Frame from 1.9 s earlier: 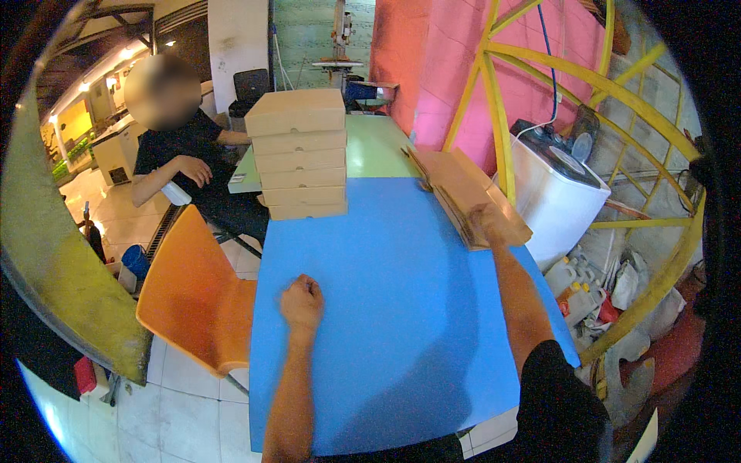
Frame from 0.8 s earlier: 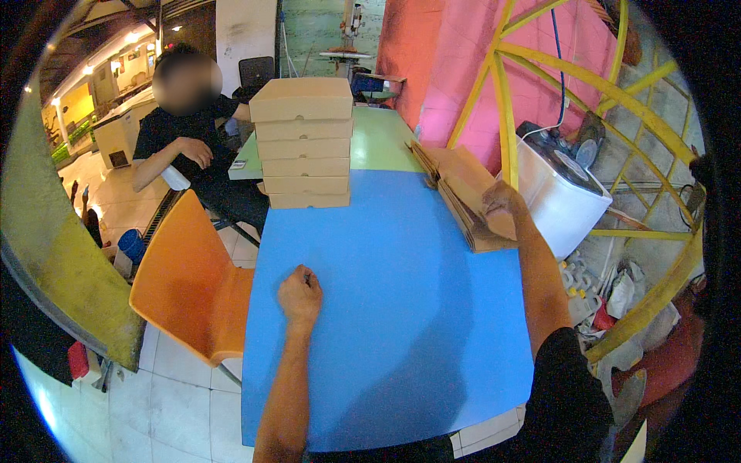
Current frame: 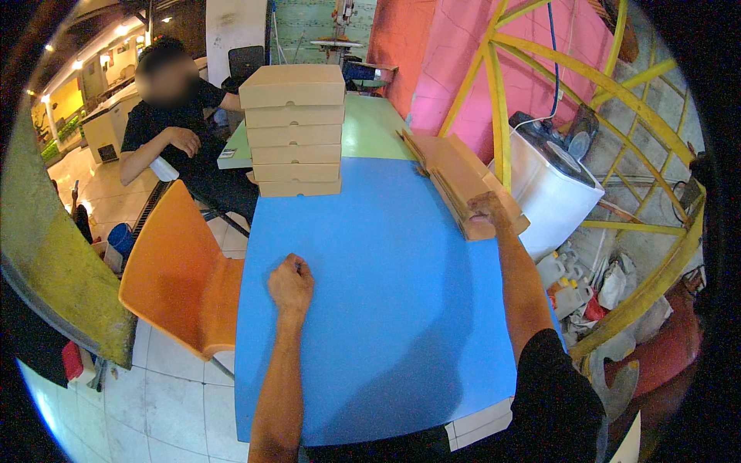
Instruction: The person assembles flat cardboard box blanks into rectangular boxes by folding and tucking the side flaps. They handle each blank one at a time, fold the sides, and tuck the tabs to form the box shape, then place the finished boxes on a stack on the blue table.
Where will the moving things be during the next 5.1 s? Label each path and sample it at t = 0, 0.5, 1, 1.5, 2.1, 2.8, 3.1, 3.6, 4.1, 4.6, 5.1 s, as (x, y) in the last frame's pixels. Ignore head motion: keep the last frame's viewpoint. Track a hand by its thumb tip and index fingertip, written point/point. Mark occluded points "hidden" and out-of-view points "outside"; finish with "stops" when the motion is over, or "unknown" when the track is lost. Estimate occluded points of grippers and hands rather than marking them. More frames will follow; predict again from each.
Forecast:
right hand: (466, 202)/(467, 202) (465, 208)/(464, 207) (462, 222)/(462, 221) (436, 204)/(439, 201) (429, 206)/(432, 202) (460, 202)/(463, 196) (471, 197)/(474, 191) (476, 195)/(479, 189) (469, 184)/(474, 177) (462, 217)/(466, 207) (462, 226)/(461, 220)

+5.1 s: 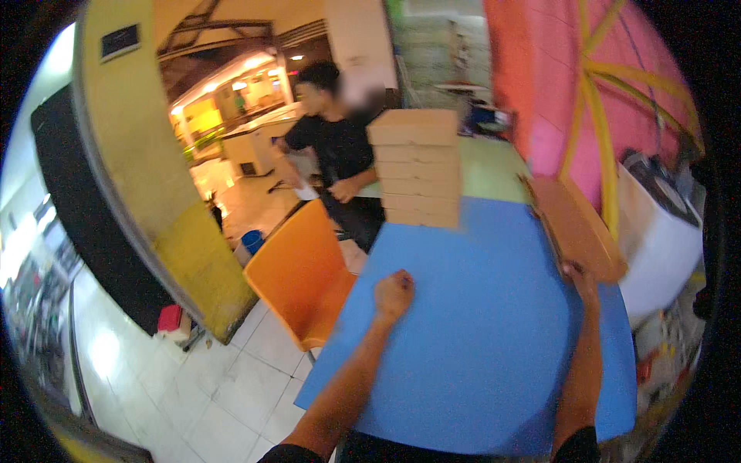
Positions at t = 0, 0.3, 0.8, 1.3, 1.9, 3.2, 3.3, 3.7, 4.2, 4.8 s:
brown cardboard box blank: (575, 226) (582, 228) (580, 231) (580, 232) (579, 234) hidden hidden (469, 437) (491, 401) (522, 396)
left hand: (410, 281)/(408, 280) (403, 279)/(402, 279) (402, 279)/(399, 279) (402, 279)/(398, 279) (401, 284)/(397, 284) (362, 258)/(377, 257) (364, 265)/(380, 267) (402, 350)/(412, 337) (465, 376)/(475, 316) (541, 270)/(534, 211)
right hand: (564, 267)/(565, 263) (555, 274)/(555, 255) (549, 276)/(549, 251) (553, 273)/(555, 253) (562, 270)/(562, 255) unknown

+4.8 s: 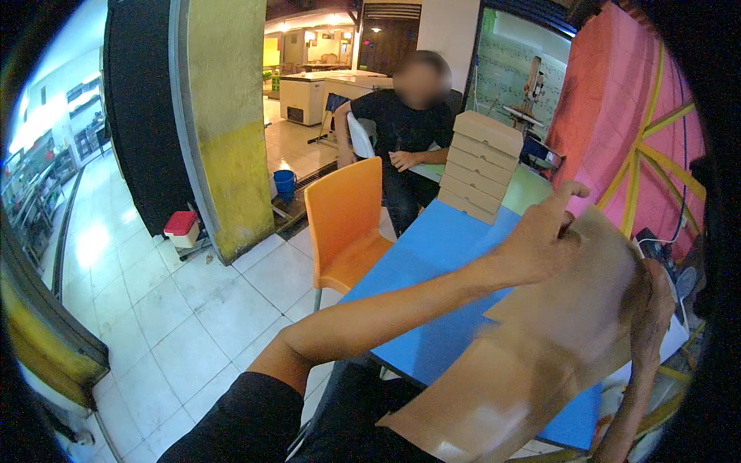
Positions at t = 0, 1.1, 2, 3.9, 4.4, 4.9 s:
brown cardboard box blank: (538, 347) (528, 386) (510, 361) (526, 350) (543, 361) (552, 360)
left hand: (579, 239)/(582, 204) (614, 309)/(600, 289) (585, 255)/(574, 247) (582, 215)/(552, 226) (602, 212)/(570, 240) (583, 237)/(603, 259)
right hand: (646, 282)/(646, 259) (617, 310)/(617, 299) (645, 350)/(651, 350) unknown

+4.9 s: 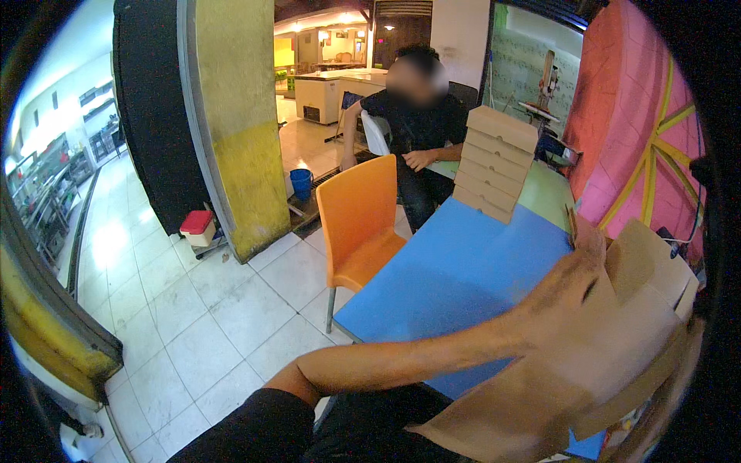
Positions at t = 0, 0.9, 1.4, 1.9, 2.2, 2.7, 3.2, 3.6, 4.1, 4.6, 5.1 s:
brown cardboard box blank: (562, 370) (562, 365) (524, 363) (504, 345) (504, 333) (499, 336) (496, 328) (507, 318) (506, 316) (504, 324) (503, 325)
left hand: (598, 237)/(620, 261) (576, 271)/(568, 294) (537, 280)/(540, 294) (491, 295)/(489, 302) (489, 278)/(491, 285) (481, 283)/(476, 295) (478, 274)/(473, 290) (473, 279)/(477, 286) (484, 286)/(477, 301) (480, 282)/(478, 295) (479, 282)/(475, 293)

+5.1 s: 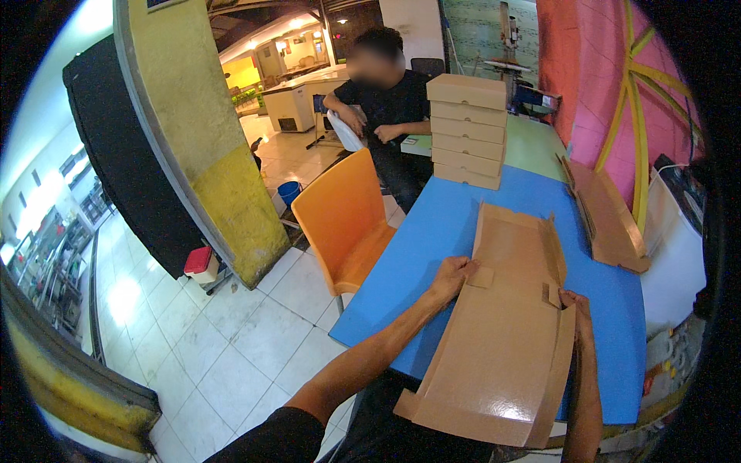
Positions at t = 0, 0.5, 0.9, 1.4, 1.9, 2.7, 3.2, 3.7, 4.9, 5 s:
brown cardboard box blank: (513, 301) (513, 301) (514, 300) (513, 300) (514, 300) (513, 302) (513, 305) (505, 319) (498, 363) (495, 357)
left hand: (478, 261)/(478, 274) (478, 262)/(477, 275) (479, 261)/(476, 276) (479, 261)/(475, 277) (479, 262)/(475, 277) (478, 263)/(472, 279) (476, 262)/(471, 277) (454, 295)/(455, 302) (428, 387)/(432, 400) (426, 385)/(427, 401)
right hand: (562, 289)/(555, 301) (563, 289)/(555, 302) (564, 289)/(555, 301) (563, 289)/(555, 303) (563, 289)/(557, 304) (562, 290)/(557, 305) (563, 290)/(558, 305) (561, 302)/(552, 317) (549, 397)/(534, 401) (542, 406)/(527, 412)

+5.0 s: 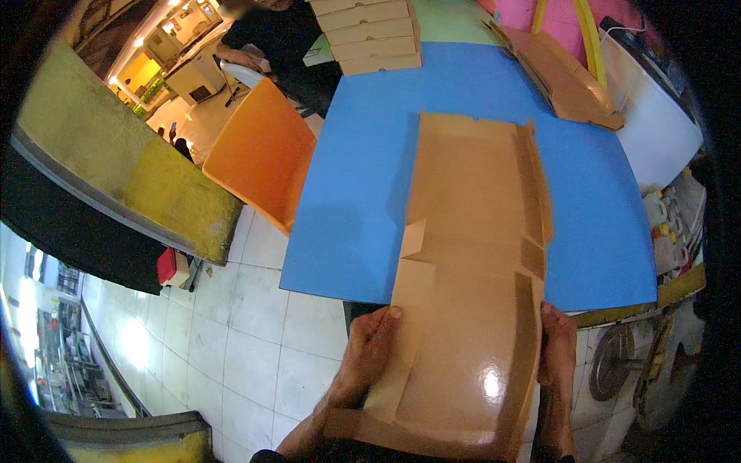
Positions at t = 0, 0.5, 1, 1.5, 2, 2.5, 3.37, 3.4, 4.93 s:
brown cardboard box blank: (472, 255) (470, 261) (464, 250) (470, 241) (474, 230) (476, 224) (474, 226) (475, 226) (524, 206)
left hand: (400, 311)/(410, 327) (394, 321)/(406, 330) (394, 324)/(403, 337) (400, 337)/(405, 348) (395, 331)/(402, 340) (402, 316)/(408, 329) (394, 317)/(399, 341) (393, 319)/(398, 343) (488, 375)/(475, 382)
right hand: (547, 300)/(531, 309) (536, 323)/(523, 339) (530, 337)/(523, 356) (528, 344)/(524, 360) (524, 353)/(522, 357) (526, 354)/(520, 348) (524, 364)/(511, 366) (524, 363)/(513, 364) (542, 345)/(556, 311)

